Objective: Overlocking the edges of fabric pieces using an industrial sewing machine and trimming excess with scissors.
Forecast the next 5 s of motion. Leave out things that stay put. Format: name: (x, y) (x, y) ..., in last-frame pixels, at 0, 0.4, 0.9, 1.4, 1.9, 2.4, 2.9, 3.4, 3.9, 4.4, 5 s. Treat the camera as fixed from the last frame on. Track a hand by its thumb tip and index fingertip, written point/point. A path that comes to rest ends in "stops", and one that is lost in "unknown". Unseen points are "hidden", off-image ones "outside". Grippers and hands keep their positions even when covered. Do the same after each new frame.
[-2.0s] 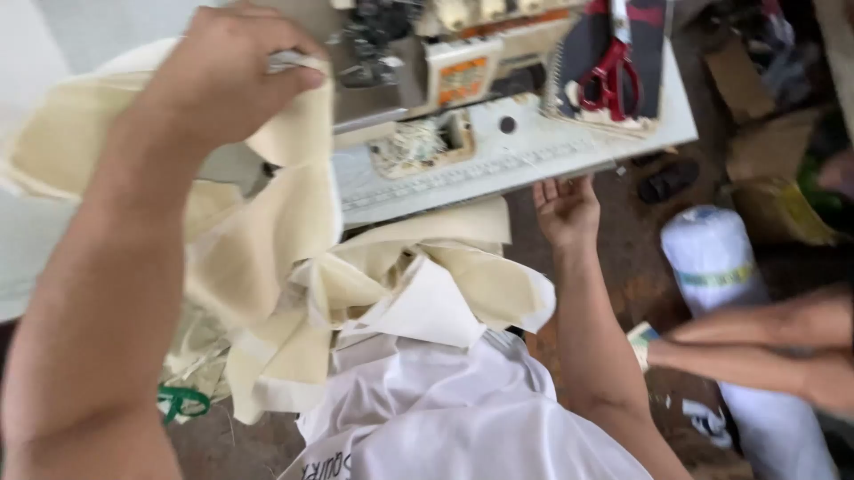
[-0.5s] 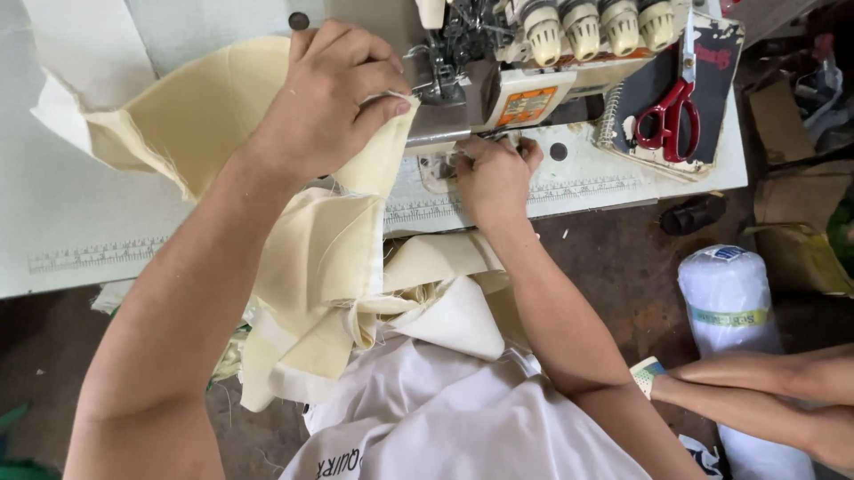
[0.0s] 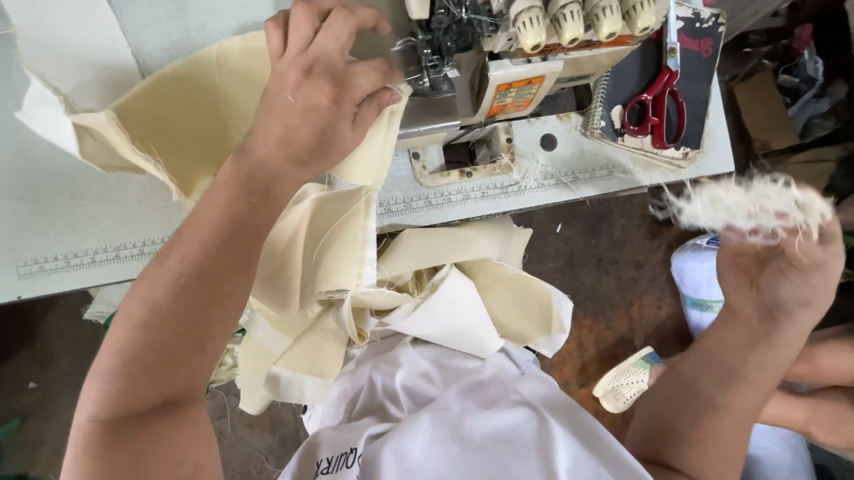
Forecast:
chain of cream and white fabric pieces: (320, 240) (330, 242) (343, 257) (362, 219) (367, 221) (382, 217) (383, 212) (384, 201) (373, 222) (394, 200) (385, 185)
clump of white thread scraps: (747, 207) (555, 268) hidden hidden hidden hidden hidden hidden hidden hidden hidden
left hand: (399, 95)/(393, 88) (393, 93)/(384, 94) (407, 133)/(404, 94) (441, 137)/(449, 100) (445, 138)/(444, 97) (444, 145)/(440, 149) (426, 124)/(431, 123) (396, 158)/(392, 157) (416, 188)/(405, 175) (400, 152)/(394, 121) (385, 119)/(373, 85)
right hand: (777, 224)/(789, 201) (615, 245)/(630, 224) (397, 182)/(399, 185) (456, 159)/(455, 165) (450, 157)/(450, 157) (458, 161)/(471, 147) (451, 149)/(469, 138) (450, 186)/(443, 162) (451, 176)/(442, 150) (460, 171)/(453, 145) (446, 181)/(452, 175)

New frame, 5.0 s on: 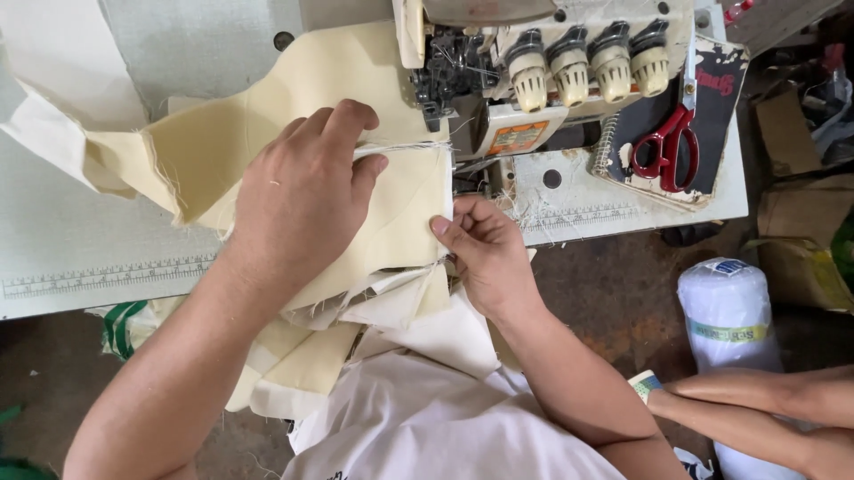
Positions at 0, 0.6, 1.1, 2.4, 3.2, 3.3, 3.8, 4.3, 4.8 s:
chain of cream and white fabric pieces: (374, 227) (361, 237) (358, 243) (359, 235) (365, 196) (340, 187) (333, 193) (328, 182) (332, 209)
left hand: (376, 161)/(364, 127) (379, 165)/(364, 125) (405, 175)/(362, 125) (399, 178)/(363, 121) (360, 116)/(347, 72) (420, 237)/(416, 169) (414, 184)/(425, 178) (397, 275)/(383, 256) (326, 278)/(335, 290)
right hand: (439, 222)/(446, 215) (536, 172)/(528, 179) (406, 187)/(399, 181) (440, 229)/(443, 207) (447, 195)/(455, 198) (441, 203)/(442, 194) (443, 207)/(441, 215) (487, 227)/(503, 212) (435, 252)/(415, 233)

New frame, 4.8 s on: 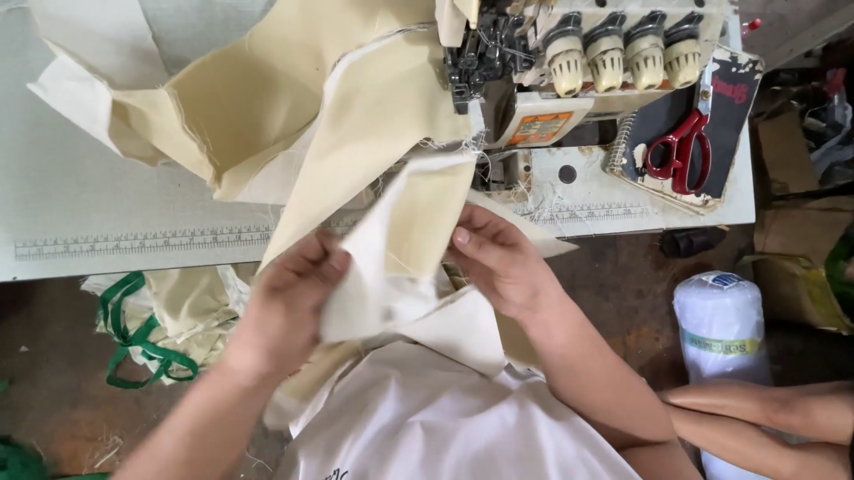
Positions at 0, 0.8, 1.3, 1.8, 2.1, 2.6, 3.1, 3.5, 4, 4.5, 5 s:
chain of cream and white fabric pieces: (354, 187) (354, 171) (350, 171) (360, 177) (356, 188) (354, 180) (359, 173) (361, 161) (357, 152) (351, 146) (363, 147)
left hand: (343, 255)/(352, 267) (418, 228)/(430, 218) (413, 238)/(446, 217) (387, 285)/(411, 266) (264, 152)/(194, 98) (424, 159)/(434, 148) (445, 147)/(457, 142) (432, 122)/(449, 110) (454, 164)/(468, 160) (440, 143)/(457, 144) (419, 201)/(332, 95)
right hand: (452, 235)/(433, 217) (485, 193)/(461, 193) (483, 211)/(451, 188) (490, 210)/(457, 175) (442, 212)/(432, 190) (459, 192)/(491, 133) (470, 203)/(469, 202) (468, 180)/(466, 180) (463, 182)/(464, 179) (475, 173)/(489, 168) (471, 195)/(481, 206)

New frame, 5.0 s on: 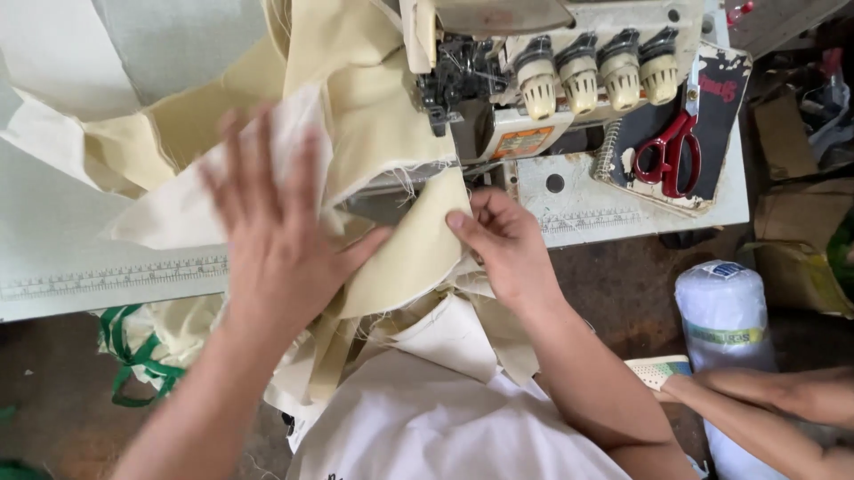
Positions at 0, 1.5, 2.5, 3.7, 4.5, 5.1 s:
chain of cream and white fabric pieces: (340, 173) (288, 186) (300, 166) (297, 173) (288, 157) (256, 175)
left hand: (400, 226)/(299, 132) (381, 216)/(370, 140) (423, 200)/(409, 208) (372, 110)/(401, 124) (110, 206)/(50, 146) (421, 324)/(435, 309)
right hand: (453, 216)/(465, 226) (433, 216)/(418, 195) (458, 225)/(471, 165) (449, 194)/(464, 186) (404, 286)/(402, 265) (433, 242)/(425, 227)

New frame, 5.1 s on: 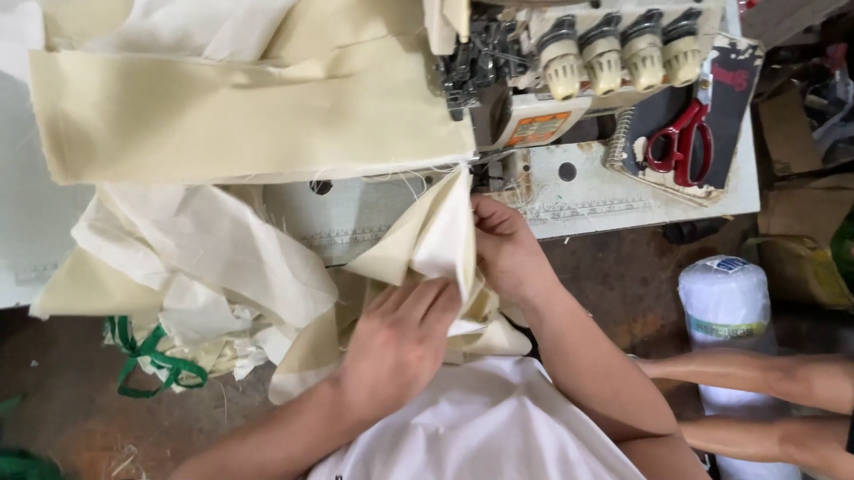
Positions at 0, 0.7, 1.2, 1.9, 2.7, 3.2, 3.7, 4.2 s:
chain of cream and white fabric pieces: (280, 160) (301, 171) (316, 155) (341, 153) (286, 161) (280, 168) (264, 169) (248, 165)
left hand: (443, 310)/(457, 295) (322, 216)/(361, 175) (360, 168)/(350, 130) (329, 93)/(325, 79) (277, 246)/(296, 238) (379, 288)/(404, 247) (386, 240)/(365, 205) (381, 226)/(356, 196)
right hand: (451, 231)/(443, 215) (468, 224)/(463, 199) (478, 196)/(468, 186) (460, 185)/(475, 185) (474, 223)/(488, 216) (474, 221)/(481, 194) (450, 127)/(449, 113) (434, 102)/(424, 119)

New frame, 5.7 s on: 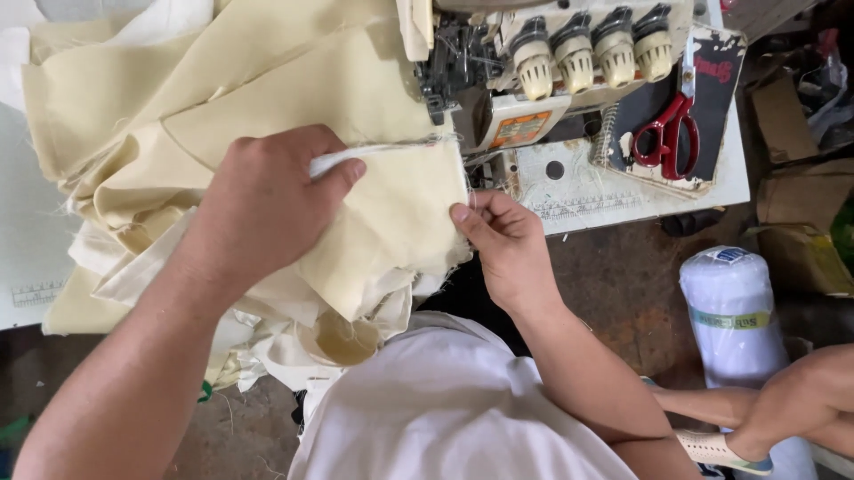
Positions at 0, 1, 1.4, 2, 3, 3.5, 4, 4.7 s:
chain of cream and white fabric pieces: (294, 160) (295, 145) (257, 157) (266, 171) (270, 164) (290, 156) (293, 149) (285, 139)
left hand: (351, 167)/(343, 174) (332, 191)/(282, 62) (387, 218)/(371, 206) (378, 196)/(386, 205) (320, 188)/(314, 169) (345, 184)/(331, 172) (323, 123)/(314, 115) (364, 187)/(245, 88)
right hand: (458, 209)/(458, 215) (453, 174)/(470, 168) (458, 215)/(457, 214) (478, 209)/(465, 250) (425, 221)/(427, 185) (455, 220)/(450, 232) (448, 193)/(448, 209) (460, 182)/(468, 181)

